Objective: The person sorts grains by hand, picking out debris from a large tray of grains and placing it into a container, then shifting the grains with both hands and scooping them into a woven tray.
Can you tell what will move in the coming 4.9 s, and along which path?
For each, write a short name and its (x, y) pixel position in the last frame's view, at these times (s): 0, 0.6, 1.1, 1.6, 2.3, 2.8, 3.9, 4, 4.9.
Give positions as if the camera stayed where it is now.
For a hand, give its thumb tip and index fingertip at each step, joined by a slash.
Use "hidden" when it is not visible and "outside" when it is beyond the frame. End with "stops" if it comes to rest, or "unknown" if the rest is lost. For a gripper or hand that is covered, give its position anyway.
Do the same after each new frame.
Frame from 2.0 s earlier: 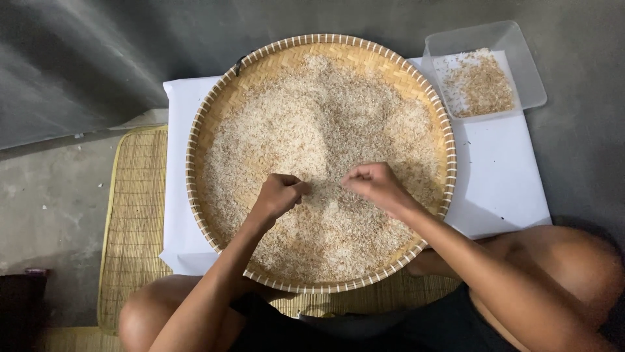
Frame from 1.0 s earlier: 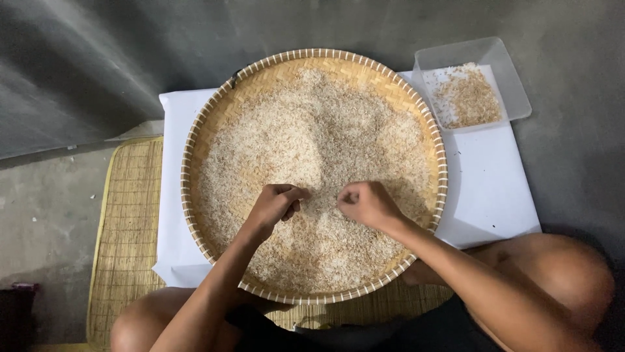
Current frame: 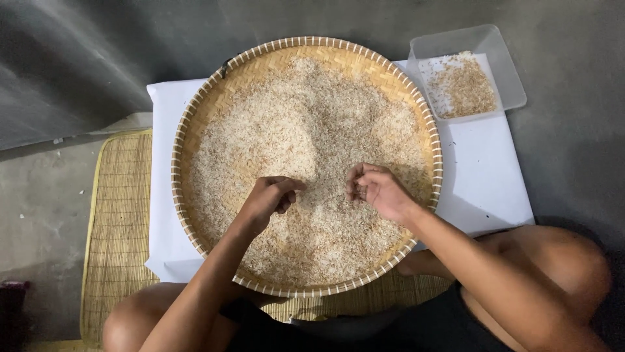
left hand: (300, 185)/(303, 188) (302, 185)/(305, 188) (305, 188)/(308, 190) (314, 205)/(309, 207) (310, 222)/(310, 215) (297, 187)/(305, 188) (297, 179)/(302, 178) (310, 179)/(306, 177) (293, 195)/(285, 192)
right hand: (358, 179)/(351, 176) (350, 182)/(345, 182) (332, 200)/(331, 198) (343, 196)/(335, 195) (353, 183)/(343, 179) (335, 207)/(332, 203) (339, 181)/(332, 175) (334, 180)/(328, 175) (349, 161)/(344, 158)

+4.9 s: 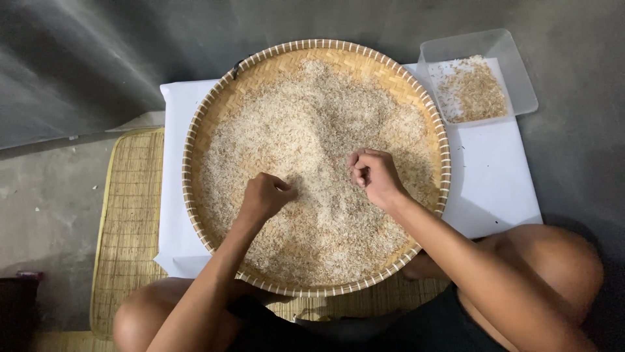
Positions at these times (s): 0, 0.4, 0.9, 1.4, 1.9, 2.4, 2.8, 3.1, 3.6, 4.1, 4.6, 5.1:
left hand: (299, 195)/(291, 192) (282, 182)/(284, 187) (298, 191)/(296, 193) (293, 182)/(299, 181) (314, 176)/(312, 172) (312, 178)/(311, 176) (313, 177)/(313, 176) (302, 170)/(305, 173) (324, 194)/(325, 187) (298, 168)/(303, 169) (315, 201)/(309, 198) (303, 184)/(301, 185)
right hand: (357, 163)/(351, 160) (356, 164)/(349, 159) (355, 176)/(343, 175) (348, 170)/(346, 172) (337, 164)/(337, 166) (352, 160)/(348, 159) (335, 187)/(333, 187) (332, 185)/(330, 184) (350, 197)/(347, 193) (362, 183)/(356, 179) (349, 183)/(348, 183) (352, 172)/(352, 182)

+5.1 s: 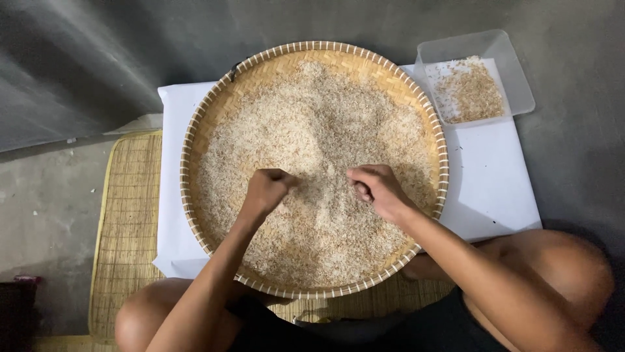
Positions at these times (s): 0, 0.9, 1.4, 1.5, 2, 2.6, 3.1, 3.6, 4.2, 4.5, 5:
left hand: (301, 184)/(298, 185) (296, 185)/(297, 185) (297, 180)/(296, 176) (290, 172)/(292, 174) (270, 165)/(276, 168) (284, 174)/(289, 175) (300, 178)/(305, 175) (311, 191)/(311, 185) (308, 200)/(308, 193) (281, 163)/(283, 172) (450, 18)/(453, 22)
right hand: (349, 172)/(349, 182) (345, 180)/(346, 186) (317, 184)/(314, 186) (310, 187)/(307, 181) (324, 155)/(323, 157) (323, 182)/(318, 180) (326, 185)/(321, 181) (332, 165)/(330, 164) (333, 158)/(335, 168) (323, 172)/(330, 187) (476, 34)/(465, 51)

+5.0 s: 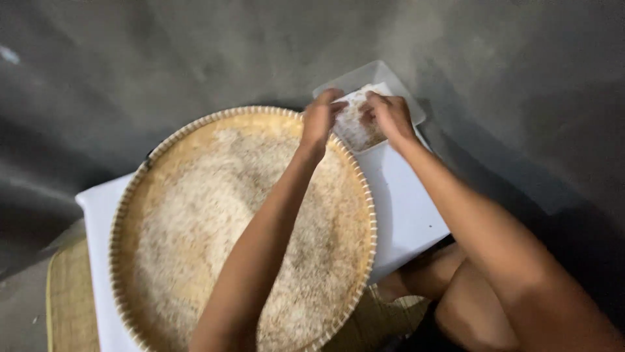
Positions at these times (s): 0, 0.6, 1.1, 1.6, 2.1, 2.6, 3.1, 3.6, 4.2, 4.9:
pile of white rice grains: (239, 235) (260, 241) (261, 237) (254, 252) (258, 244) (268, 244) (266, 247) (259, 251) (268, 239) (272, 246)
left hand: (335, 91)/(342, 90) (177, 231)/(165, 224) (227, 196)/(241, 195) (202, 217)/(248, 203) (201, 176)/(198, 166) (214, 178)/(235, 172) (225, 216)/(244, 215) (217, 233)/(232, 216) (236, 220)/(243, 215) (280, 297)/(300, 287)
right hand: (364, 95)/(362, 107) (306, 180)/(303, 166) (273, 185)/(271, 194) (291, 187)/(283, 200) (266, 154)/(264, 143) (262, 156)/(262, 156) (290, 192)/(282, 197) (284, 207)/(275, 198) (281, 205)/(277, 213) (320, 274)/(305, 281)

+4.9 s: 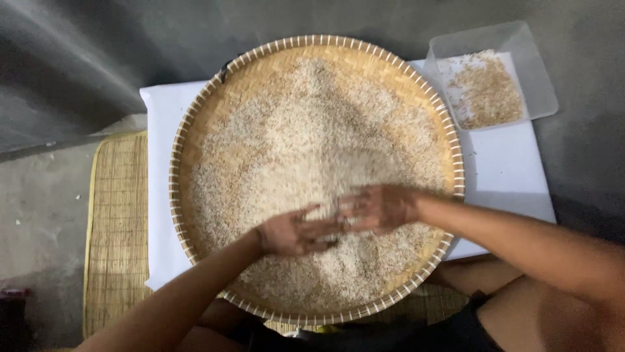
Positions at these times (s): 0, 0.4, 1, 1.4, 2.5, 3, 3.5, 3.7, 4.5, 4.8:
pile of white rice grains: (317, 184) (318, 164) (314, 164) (311, 167) (313, 168) (312, 161) stops
left hand: (313, 234)/(337, 230) (318, 173)/(328, 152) (255, 168)/(240, 148) (263, 178)/(257, 169) (269, 137)/(286, 137) (289, 183)/(292, 177) (286, 199)/(291, 196) (284, 200)/(286, 196) (292, 211)/(292, 215) (295, 209)/(294, 213)
right hand: (357, 224)/(342, 226) (331, 155)/(327, 151) (378, 132)/(379, 115) (358, 161)/(358, 153) (354, 126)/(349, 122) (357, 189)/(346, 183) (346, 205)/(344, 205) (340, 206)/(340, 206) (347, 180)/(348, 179) (357, 183)/(354, 178)

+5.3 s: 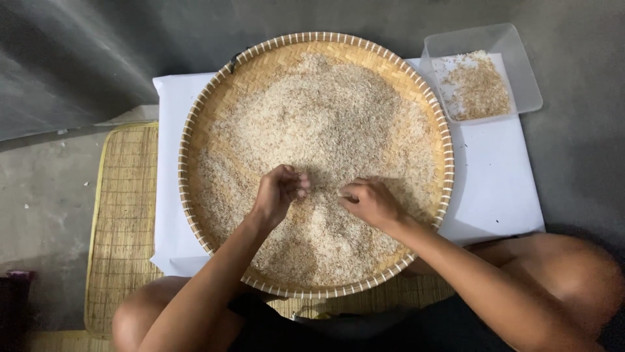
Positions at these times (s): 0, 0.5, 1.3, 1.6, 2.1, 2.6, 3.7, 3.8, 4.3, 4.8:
left hand: (294, 174)/(295, 174) (301, 181)/(301, 188) (293, 179)/(300, 178) (300, 197)/(299, 195) (299, 207)/(301, 206) (285, 193)/(289, 195) (303, 205)/(303, 199) (304, 206)/(304, 201) (282, 182)/(285, 186) (272, 181)/(277, 180)
right hand: (340, 200)/(340, 193) (364, 171)/(359, 165) (348, 198)/(346, 196) (350, 184)/(350, 185) (351, 175)/(350, 174) (356, 174)/(349, 172) (350, 179)/(343, 175) (350, 179)/(342, 175) (355, 194)/(347, 193) (342, 199)/(342, 199)

